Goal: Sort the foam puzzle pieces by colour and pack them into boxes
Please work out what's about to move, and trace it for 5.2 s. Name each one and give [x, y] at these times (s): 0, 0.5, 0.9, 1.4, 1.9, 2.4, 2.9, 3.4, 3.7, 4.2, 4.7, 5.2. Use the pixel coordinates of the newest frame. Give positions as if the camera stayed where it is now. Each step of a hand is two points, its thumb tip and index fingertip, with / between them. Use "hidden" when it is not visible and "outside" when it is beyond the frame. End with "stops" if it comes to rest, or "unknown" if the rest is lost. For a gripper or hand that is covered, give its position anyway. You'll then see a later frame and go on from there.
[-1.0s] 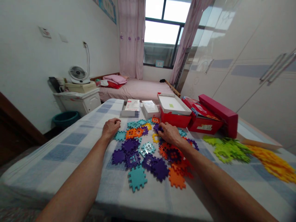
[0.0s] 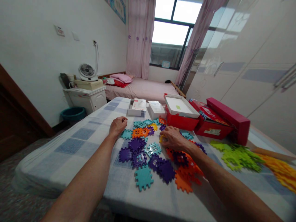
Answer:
yellow foam puzzle piece: [161, 139] [157, 133] [156, 131] [163, 127] [260, 157] hidden hidden hidden hidden hidden hidden hidden
yellow foam puzzle piece: [154, 126] [154, 126] [154, 127] [160, 125] [253, 152] hidden hidden hidden hidden hidden hidden hidden
purple window puzzle piece: [180, 158] [180, 158] [180, 158] [180, 158] [180, 158] [180, 158] [180, 158] [176, 152] [158, 150] stops
right hand: [162, 142]/[160, 136] [158, 139]/[157, 135] [155, 135]/[152, 128] [163, 131]/[158, 123] [256, 160]/[252, 150] [283, 158]/[282, 154] [193, 163]/[191, 154] [177, 157]/[180, 149] [172, 143]/[173, 133] [187, 139]/[182, 137] [201, 140]/[197, 140] [201, 145]/[204, 146]

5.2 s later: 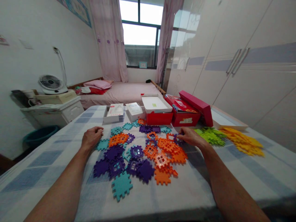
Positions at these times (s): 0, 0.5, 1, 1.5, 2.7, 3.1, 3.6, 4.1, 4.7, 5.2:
teal foam puzzle piece: [166, 129] [166, 129] [166, 129] [166, 129] [166, 129] [166, 129] [166, 129] [166, 129] [163, 128] [162, 125]
purple frame puzzle piece: [176, 138] [140, 142] [140, 142] hidden hidden hidden hidden hidden hidden hidden
orange frame puzzle piece: [153, 136] [153, 136] [153, 136] hidden [154, 135] [166, 133] [172, 136] [172, 136] hidden hidden
right hand: [177, 136]/[180, 135] [153, 124]/[154, 123] [156, 130]/[156, 125] [147, 130]/[146, 126] [155, 136]/[153, 131] [168, 133]/[164, 130] [159, 182]/[152, 169] [165, 164]/[158, 155] [164, 129]/[168, 128] [163, 130]/[165, 122]

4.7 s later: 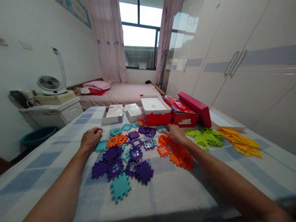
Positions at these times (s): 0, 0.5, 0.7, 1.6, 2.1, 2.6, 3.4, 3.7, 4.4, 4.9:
teal foam puzzle piece: [162, 129] [160, 126] [153, 126] [134, 138] stops
bunch of orange puzzle pieces: [117, 141] [117, 141] [117, 141] [117, 141] [117, 141] [117, 141] [115, 140] [115, 139] [127, 129] [131, 127]
left hand: [101, 131]/[103, 131] [101, 131]/[103, 131] [101, 131]/[103, 131] [101, 132]/[103, 131] [100, 131]/[103, 131] [101, 131]/[104, 131] [101, 131]/[104, 131] [101, 131]/[104, 131] [114, 131]/[115, 129] [115, 130]/[117, 128]
right hand: [163, 130]/[167, 129] [162, 131]/[164, 123] [153, 133]/[154, 122] [171, 156]/[174, 140] [162, 142]/[165, 131] [138, 125]/[139, 122] [112, 138]/[120, 136] [113, 140]/[117, 134] [126, 126]/[129, 125] [130, 123]/[133, 122]

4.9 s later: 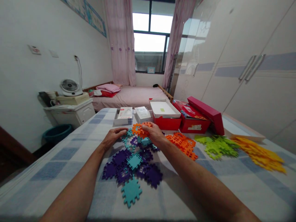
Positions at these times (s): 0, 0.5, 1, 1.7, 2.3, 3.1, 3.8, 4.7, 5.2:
solid teal square puzzle piece: [131, 191] [131, 191] [131, 191] [131, 191] [131, 191] [131, 191] [131, 191] [132, 187] [236, 166]
teal foam puzzle piece: [144, 141] [144, 141] [144, 141] [143, 138] [141, 140] [155, 150] [245, 171] [244, 173] hidden
teal foam puzzle piece: [135, 162] [135, 162] [135, 162] [135, 162] [135, 162] [153, 152] [247, 174] [254, 181] hidden
bunch of orange puzzle pieces: [141, 129] [179, 138] [174, 139] hidden hidden hidden hidden hidden hidden
right hand: [141, 126]/[143, 125] [179, 136]/[178, 130] [170, 147]/[167, 144] [141, 140]/[141, 134] [142, 144]/[141, 138] [155, 159]/[150, 146] [234, 172]/[236, 162] [136, 197]/[132, 180] [239, 173]/[239, 163]

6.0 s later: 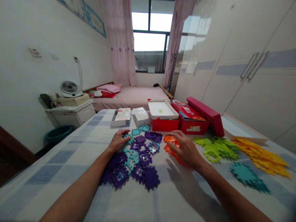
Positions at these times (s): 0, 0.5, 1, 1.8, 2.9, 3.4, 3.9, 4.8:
bunch of teal puzzle pieces: [140, 129] [135, 131] [141, 129] [139, 128] hidden [122, 133] [131, 129] [233, 172]
left hand: [131, 137]/[130, 131] [126, 132]/[125, 129] [122, 131]/[122, 129] [125, 135]/[125, 130] [117, 126]/[123, 130] [117, 124]/[123, 126] [108, 124]/[118, 126] [111, 124]/[119, 129]
right hand: [170, 141]/[167, 136] [138, 130]/[144, 126] [144, 125]/[143, 124] [138, 134]/[141, 125] unknown

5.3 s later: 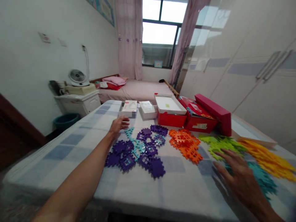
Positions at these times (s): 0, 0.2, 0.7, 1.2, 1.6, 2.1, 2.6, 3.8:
teal frame puzzle piece: [159, 141] [159, 141] [159, 139] [157, 139] [159, 137] [159, 135] [149, 145] [144, 145]
small teal puzzle piece: [129, 132] [129, 132] [130, 129] [129, 131] [128, 133] [129, 133] [138, 136] [139, 137]
left hand: [124, 115]/[129, 120] [132, 124]/[131, 124] [132, 130]/[133, 128] [130, 129]/[133, 125] [129, 126]/[132, 122] [131, 126]/[133, 123] [143, 132]/[144, 130] [137, 129]/[139, 129]
right hand: [216, 162]/[214, 153] [180, 151]/[176, 145] [162, 136]/[158, 133] [159, 141]/[155, 136] [157, 142]/[154, 132] [157, 139]/[155, 132] [154, 145]/[150, 137] [147, 146]/[144, 141]

